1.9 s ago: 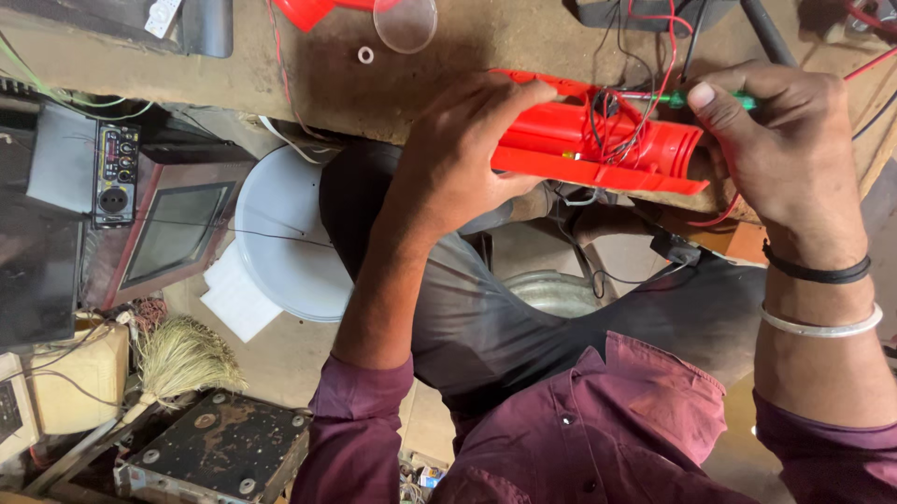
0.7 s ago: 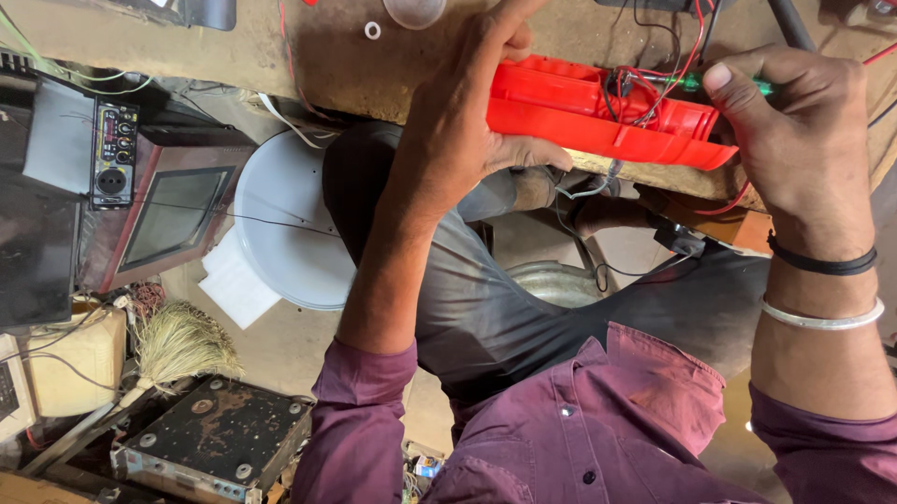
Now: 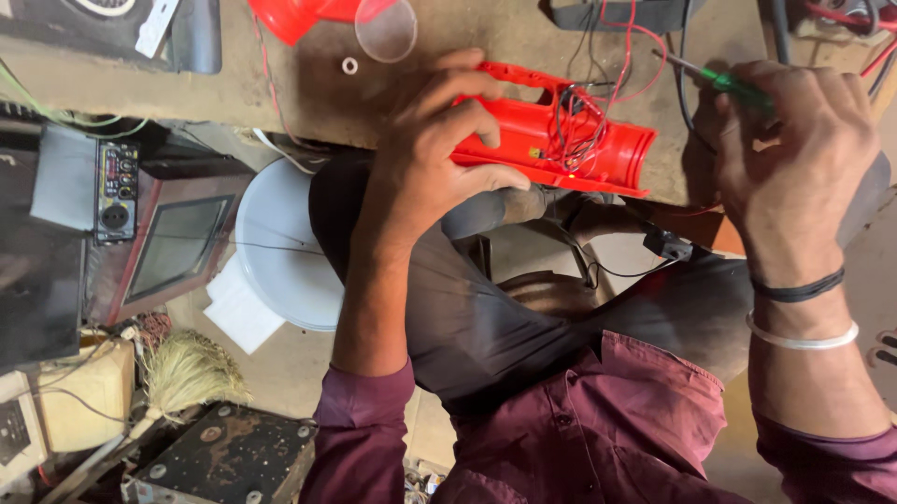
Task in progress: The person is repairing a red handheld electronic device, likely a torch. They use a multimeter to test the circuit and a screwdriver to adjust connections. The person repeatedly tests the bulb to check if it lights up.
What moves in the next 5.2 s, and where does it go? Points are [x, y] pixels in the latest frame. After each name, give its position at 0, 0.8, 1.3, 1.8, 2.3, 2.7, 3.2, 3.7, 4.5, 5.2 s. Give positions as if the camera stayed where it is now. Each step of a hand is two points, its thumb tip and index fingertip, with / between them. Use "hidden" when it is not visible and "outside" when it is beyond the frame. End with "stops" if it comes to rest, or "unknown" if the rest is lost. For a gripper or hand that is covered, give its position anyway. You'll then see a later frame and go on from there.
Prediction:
red torch housing half with wiring: [554, 134] [555, 125] [555, 118] [510, 155] stops
green-handled screwdriver: [720, 81] [712, 95] [658, 112] stops
left hand: [520, 184]/[475, 144] [530, 157]/[497, 85] [540, 131]/[513, 79] [580, 120]/[592, 7] [509, 53]/outside [562, 129]/[575, 79] [534, 99]/[553, 90] [589, 103]/[575, 74] [600, 98]/[578, 88] [591, 86]/[591, 65]
right hand: [742, 116]/[749, 92] [654, 128]/[665, 106] [814, 200]/[801, 201] [672, 183]/[666, 135] [619, 128]/[619, 89] [558, 152]/[553, 106] [597, 80]/[613, 45] [622, 52]/[676, 50] [627, 80]/[637, 78] [788, 146]/[773, 163]

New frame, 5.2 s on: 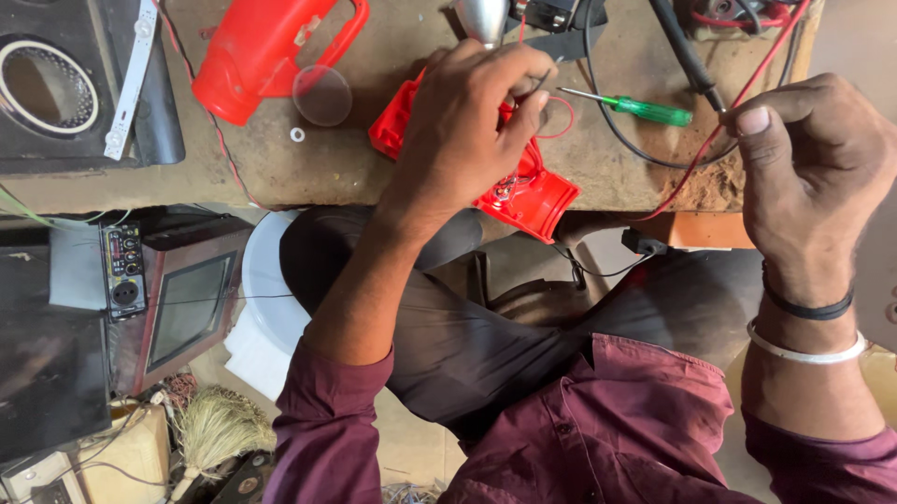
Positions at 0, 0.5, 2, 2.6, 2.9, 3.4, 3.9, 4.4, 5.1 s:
red multimeter probe: hidden hidden [565, 256] [544, 266] [520, 285] [551, 114] [533, 146] [575, 115] [561, 117]
left hand: [545, 97]/[540, 79] [532, 103]/[532, 92] [510, 103]/[522, 92] [503, 99]/[514, 91] [506, 98]/[519, 92] [505, 96]/[522, 95] [520, 106]/[528, 105] [508, 98]/[516, 80] [510, 94]/[506, 102]
right hand: [752, 118]/[743, 135] [839, 90]/[824, 114] [548, 278]/[542, 254] [536, 281]/[520, 258] [619, 258]/[588, 265] [756, 115]/[706, 112] [534, 163]/[546, 112] [589, 128]/[607, 117] [593, 138]/[597, 117]

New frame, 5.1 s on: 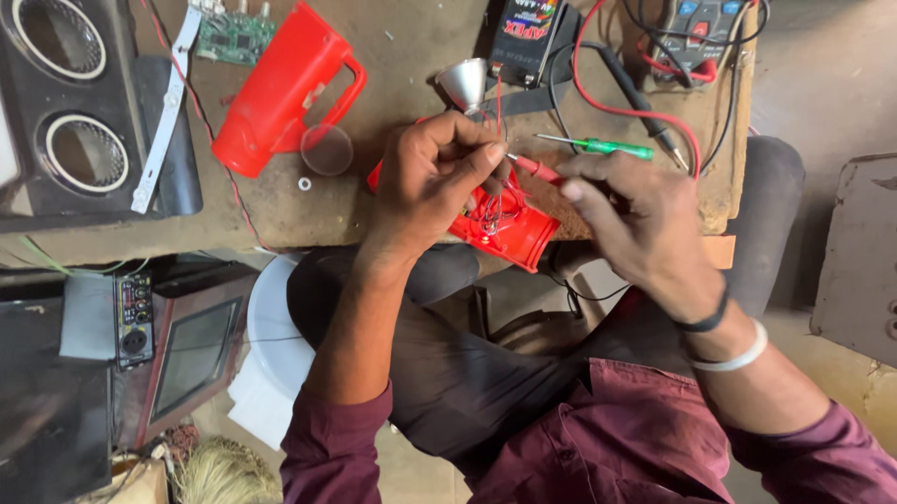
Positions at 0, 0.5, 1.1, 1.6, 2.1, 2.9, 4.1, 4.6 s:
red multimeter probe: [541, 171] [567, 183] [559, 200] [545, 221] [519, 225] [522, 223] [532, 211] [534, 217]
black multimeter probe: [634, 98] [634, 98] [634, 98] [626, 101] [725, 130] [563, 142] stops
left hand: [495, 154]/[492, 159] [499, 150]/[495, 158] [506, 168]/[504, 171] [501, 187]/[490, 190] [486, 185]/[471, 176] [485, 182]/[474, 178] [495, 178]/[484, 168] [494, 180]/[483, 170]
right hand: [571, 188]/[573, 170] outside/[889, 10] [841, 48]/[804, 75] [644, 136]/[664, 115] [633, 150]/[655, 130] [536, 133]/[555, 113] stops

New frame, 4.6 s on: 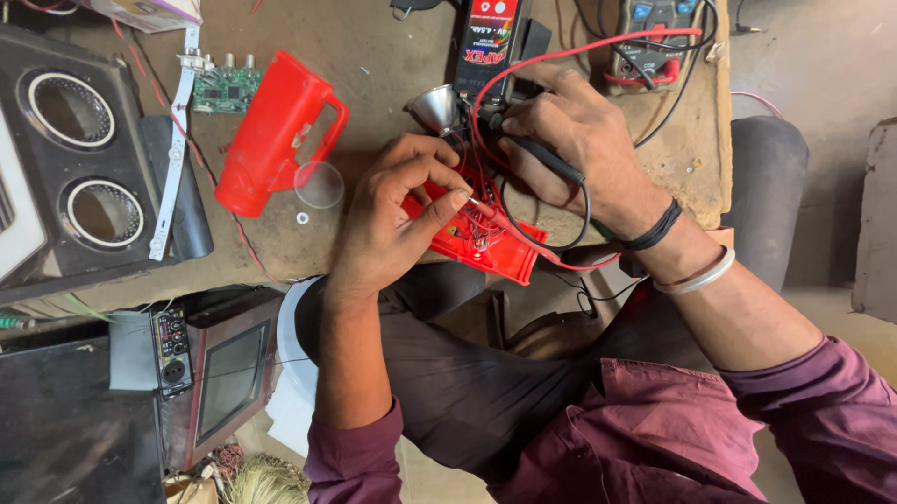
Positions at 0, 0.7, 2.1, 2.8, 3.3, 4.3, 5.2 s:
black multimeter probe: [538, 150] [528, 164] [535, 160] [534, 163] [544, 169] [575, 137] [580, 141]
right hand: [512, 144]/[518, 125] [502, 146]/[514, 130] [507, 142]/[521, 130] [506, 147]/[519, 134] [507, 157]/[529, 140] [538, 133]/[561, 120] [536, 139]/[566, 125]

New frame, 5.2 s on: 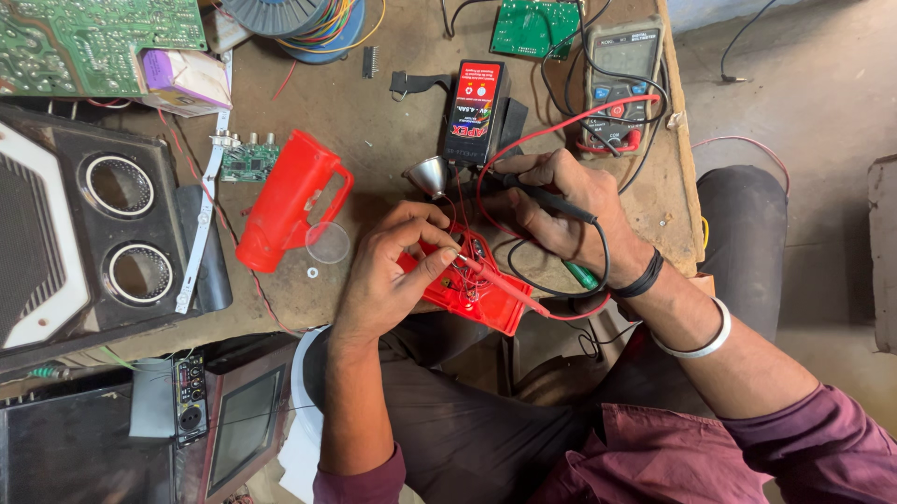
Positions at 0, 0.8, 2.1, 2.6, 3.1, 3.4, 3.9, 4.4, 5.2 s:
red multimeter probe: [499, 283] [502, 283] [496, 282] [498, 279] [462, 242] [469, 233] [506, 192] [500, 179] [497, 184]
black multimeter probe: [549, 200] [552, 199] [547, 194] [586, 197] [513, 264] [521, 260] [552, 190] [527, 148] [540, 136]
left hand: [454, 254]/[449, 245] [453, 255]/[448, 245] [454, 254]/[446, 245] [449, 250]/[443, 243] [427, 214]/[431, 214] [434, 212]/[434, 215] [419, 163]/[415, 144] [430, 167]/[453, 114] [460, 160]/[455, 109]
right hand: [517, 195]/[542, 183] [515, 193]/[543, 181] [513, 188]/[539, 180] [540, 185]/[555, 181] [501, 286]/[497, 249] [506, 272]/[513, 248] [534, 213]/[537, 208] [523, 191]/[527, 190] [500, 183]/[529, 197]

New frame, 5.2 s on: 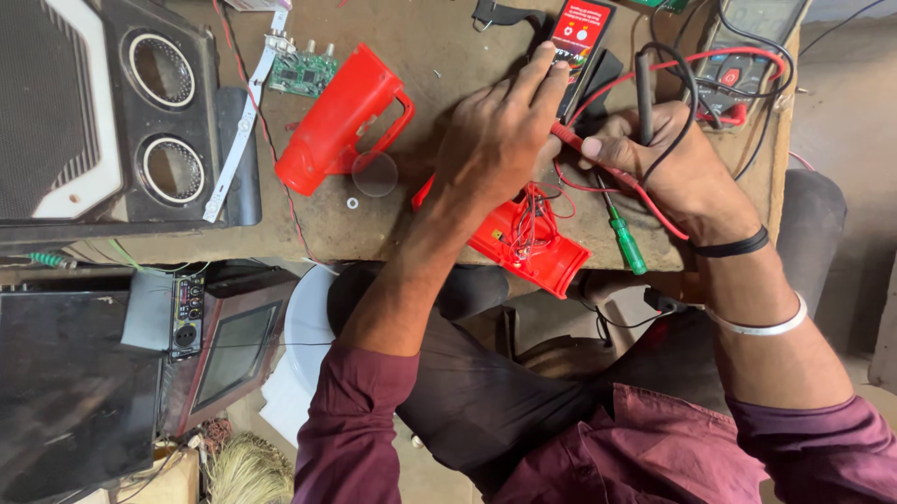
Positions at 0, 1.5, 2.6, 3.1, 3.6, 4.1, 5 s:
black multimeter probe: [645, 101] [645, 150] [630, 167] [628, 173] [644, 151] [647, 150] [652, 146]
left hand: [546, 112]/[562, 52] [539, 113]/[550, 82] [539, 117]/[547, 98] [543, 118]/[548, 100] [537, 115]/[546, 100] [534, 116]/[542, 101] [534, 113]/[547, 95]
right hand: [585, 145]/[610, 166] [601, 143]/[597, 118] [595, 157]/[587, 132] [593, 166]/[582, 138] [596, 147]/[585, 130] [595, 145]/[583, 129] [600, 140]/[589, 124]

